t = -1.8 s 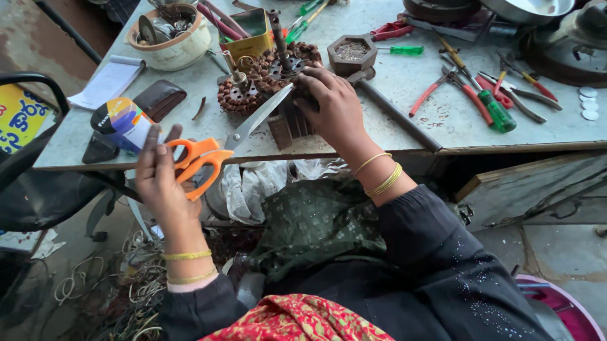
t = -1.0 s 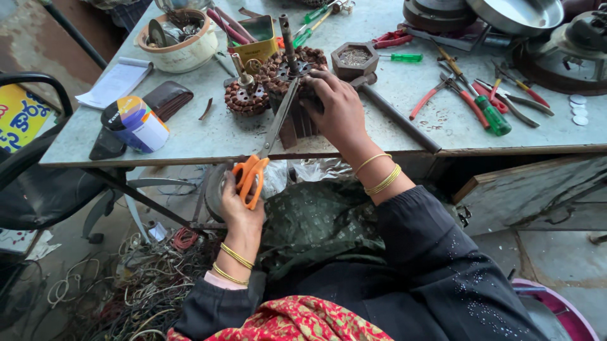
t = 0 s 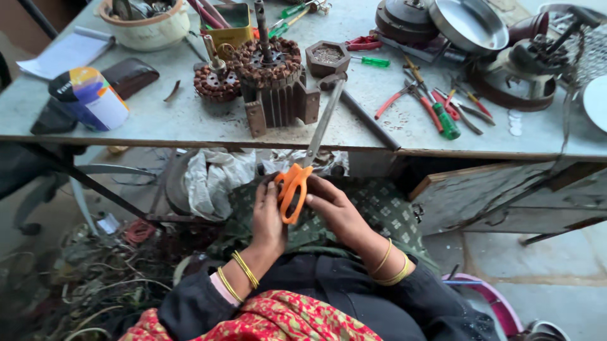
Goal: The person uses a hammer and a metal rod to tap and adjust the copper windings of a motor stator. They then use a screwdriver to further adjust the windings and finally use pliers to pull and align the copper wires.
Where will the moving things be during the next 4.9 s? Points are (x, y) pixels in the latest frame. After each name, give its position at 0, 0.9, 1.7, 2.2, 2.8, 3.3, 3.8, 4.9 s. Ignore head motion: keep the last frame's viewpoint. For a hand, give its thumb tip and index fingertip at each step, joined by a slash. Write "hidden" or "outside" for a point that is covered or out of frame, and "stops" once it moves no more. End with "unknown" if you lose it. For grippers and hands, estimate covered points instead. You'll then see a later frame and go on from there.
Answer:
large orange-handled scissors: (305, 167) (374, 108) (373, 115) stops
copper-wound stator with dark shaft: (267, 60) (267, 60) (267, 60) (267, 60) (267, 60) (259, 67) (287, 72) (279, 78)
finned metal motor housing: (278, 102) (278, 102) (278, 102) (278, 102) (278, 102) (273, 105) (296, 114) (296, 114)
left hand: (268, 185)/(276, 176) (291, 274)/(289, 266) (397, 274)/(424, 246) (359, 293)/(411, 260) (294, 114)/(272, 91) (261, 117)/(238, 101) (280, 118)/(242, 84) (272, 61)/(265, 54)
right hand: (308, 199)/(300, 176) (382, 128)/(384, 108) (455, 117)/(455, 116) unknown

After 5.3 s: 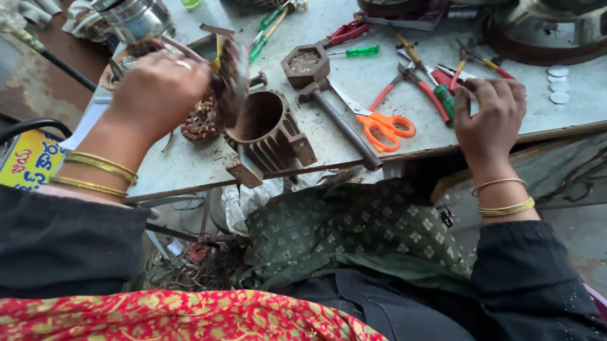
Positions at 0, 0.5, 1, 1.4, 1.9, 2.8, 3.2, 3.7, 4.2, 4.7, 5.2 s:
copper-wound stator with dark shaft: (230, 81) (244, 60) (265, 81) (272, 82) (275, 84) (276, 92) (268, 92) (277, 96) (253, 96) (254, 101) (255, 106)
left hand: (191, 78)/(191, 77) (249, 92)/(239, 80) (255, 100)/(248, 88) (267, 102)/(253, 94) (270, 104)/(254, 99) (287, 114)/(264, 82) (270, 120)/(237, 77) (278, 85)/(264, 76) (249, 90)/(240, 84) (250, 91)/(237, 90) (239, 90)/(231, 77)
right hand: (463, 95)/(468, 89) (461, 93)/(468, 92) (463, 93)/(468, 87) (464, 97)/(468, 88) (463, 98)/(468, 90) (468, 98)/(472, 91) (474, 100)/(477, 94) (476, 91)/(482, 87) (474, 93)/(478, 88) (478, 87)/(483, 85) (481, 76)/(485, 73)

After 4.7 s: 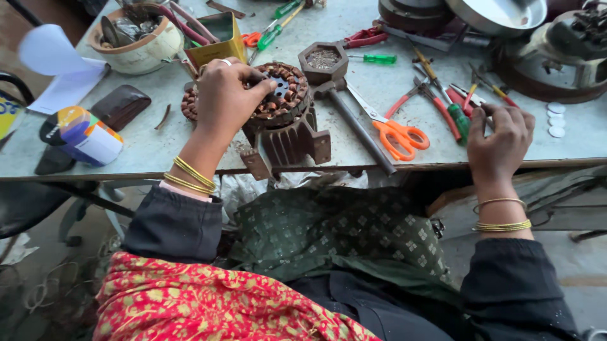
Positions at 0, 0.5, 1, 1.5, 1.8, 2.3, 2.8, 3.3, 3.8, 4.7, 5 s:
copper-wound stator with dark shaft: (275, 93) (275, 98) (268, 97) (284, 103) (284, 103) (293, 109) (294, 107) (298, 109) (298, 99) (298, 109) (296, 106)
finned metal motor housing: (285, 140) (285, 140) (286, 142) (302, 149) stops
long green-handled screwdriver with yellow-sleeved shaft: (439, 88) (439, 88) (439, 88) (439, 88) (439, 88) (431, 74) (502, 51) (405, 157) (411, 172) (402, 172) (396, 171)
left hand: (273, 83)/(259, 78) (265, 79)/(253, 65) (219, 95)/(236, 79) (255, 131)/(237, 105) (300, 78)/(289, 55) (322, 75)/(311, 74) (323, 76)/(308, 70) (318, 71)/(308, 70) (306, 62)/(290, 64) (322, 67)/(290, 59) (321, 66)/(290, 61)
right hand: (480, 116)/(483, 114) (487, 106)/(490, 104) (459, 114)/(472, 108) (463, 111)/(475, 107) (458, 112)/(472, 102) (472, 108)/(484, 88) (497, 137)/(497, 115) (476, 236)/(476, 193) (491, 244)/(486, 203) (471, 235)/(466, 199) (473, 238)/(466, 203)

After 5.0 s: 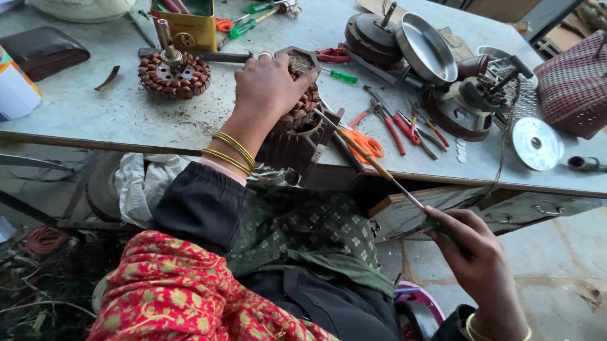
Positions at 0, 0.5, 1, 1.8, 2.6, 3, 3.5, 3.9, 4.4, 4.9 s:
copper-wound stator with dark shaft: (296, 104) (298, 101) (299, 103) (301, 102) (302, 108) (297, 103) (304, 99) (304, 101) (305, 103) (309, 104)
long green-handled screwdriver with yellow-sleeved shaft: (389, 177) (410, 152) (392, 159) (360, 180) (305, 185) (329, 183) (369, 199) (376, 192) (403, 169) (342, 198)
left hand: (317, 75)/(281, 60) (315, 70)/(284, 61) (304, 65)/(284, 66) (305, 65)/(284, 68) (326, 64)/(292, 98) (324, 58)/(301, 81) (318, 50)/(282, 52) (325, 81)/(299, 67) (324, 74)/(301, 69) (310, 71)/(297, 67)
right hand: (430, 235)/(430, 208) (482, 208)/(470, 181) (445, 216)/(437, 185) (378, 229)/(378, 204) (284, 233)/(300, 206) (326, 241)/(335, 208) (393, 264)/(395, 227) (409, 254)/(404, 215) (474, 227)/(450, 190) (348, 246)/(352, 220)

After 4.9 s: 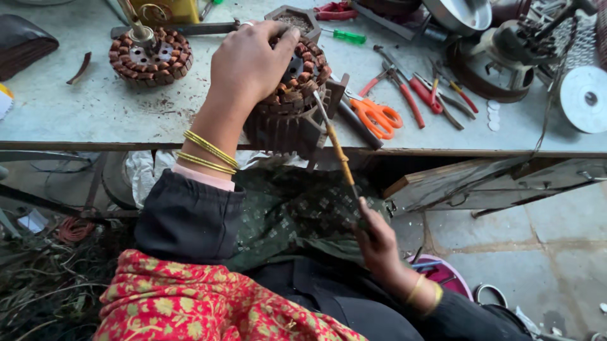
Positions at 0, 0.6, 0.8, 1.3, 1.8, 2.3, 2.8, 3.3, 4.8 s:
long green-handled screwdriver with yellow-sleeved shaft: (348, 176) (401, 155) (369, 168) (352, 168) (408, 145) (338, 171) (379, 161) (355, 155) (379, 186)
left hand: (296, 32)/(283, 28) (300, 26)/(281, 29) (301, 31)/(279, 31) (295, 30)/(274, 29) (296, 28)/(273, 30) (301, 29)/(275, 26) (297, 36)/(272, 38) (296, 29)/(267, 33) (317, 35)/(268, 36)
right hand: (358, 227)/(360, 200) (460, 227)/(443, 176) (398, 232)/(397, 193) (365, 222)/(367, 189) (471, 214)/(454, 166) (332, 218)/(344, 189) (408, 222)/(408, 179) (374, 213)/(373, 174) (406, 256)/(409, 212)

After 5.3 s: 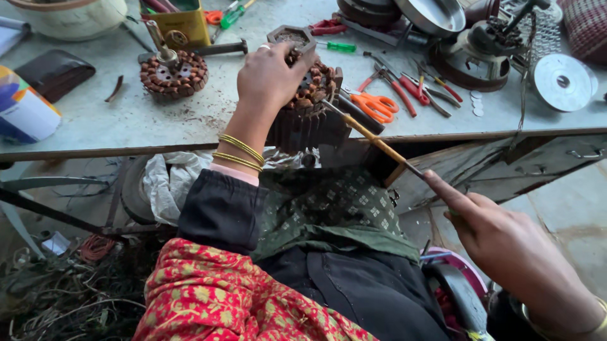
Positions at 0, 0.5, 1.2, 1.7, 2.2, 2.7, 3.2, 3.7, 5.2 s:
copper-wound stator with dark shaft: (304, 85) (271, 70) (274, 68) (289, 69) (288, 84) (294, 86) (280, 72) (281, 72) (285, 75)
long green-handled screwdriver with yellow-sleeved shaft: (398, 158) (329, 154) (349, 152) (373, 153) (368, 147) (326, 159) (354, 139) (363, 150) (391, 142)
left hand: (316, 57)/(289, 45) (268, 35)/(247, 43) (293, 108)/(242, 25) (310, 108)/(272, 27) (304, 49)/(286, 61) (315, 51)/(293, 60) (297, 54)/(270, 42) (297, 54)/(276, 47) (301, 57)/(278, 44)
right hand: (450, 221)/(433, 172) (343, 208)/(345, 172) (370, 209)/(371, 172) (403, 212)/(400, 172) (394, 198)/(392, 158) (320, 203)/(319, 193) (373, 191)/(373, 173) (392, 205)/(392, 173) (428, 195)/(422, 149)

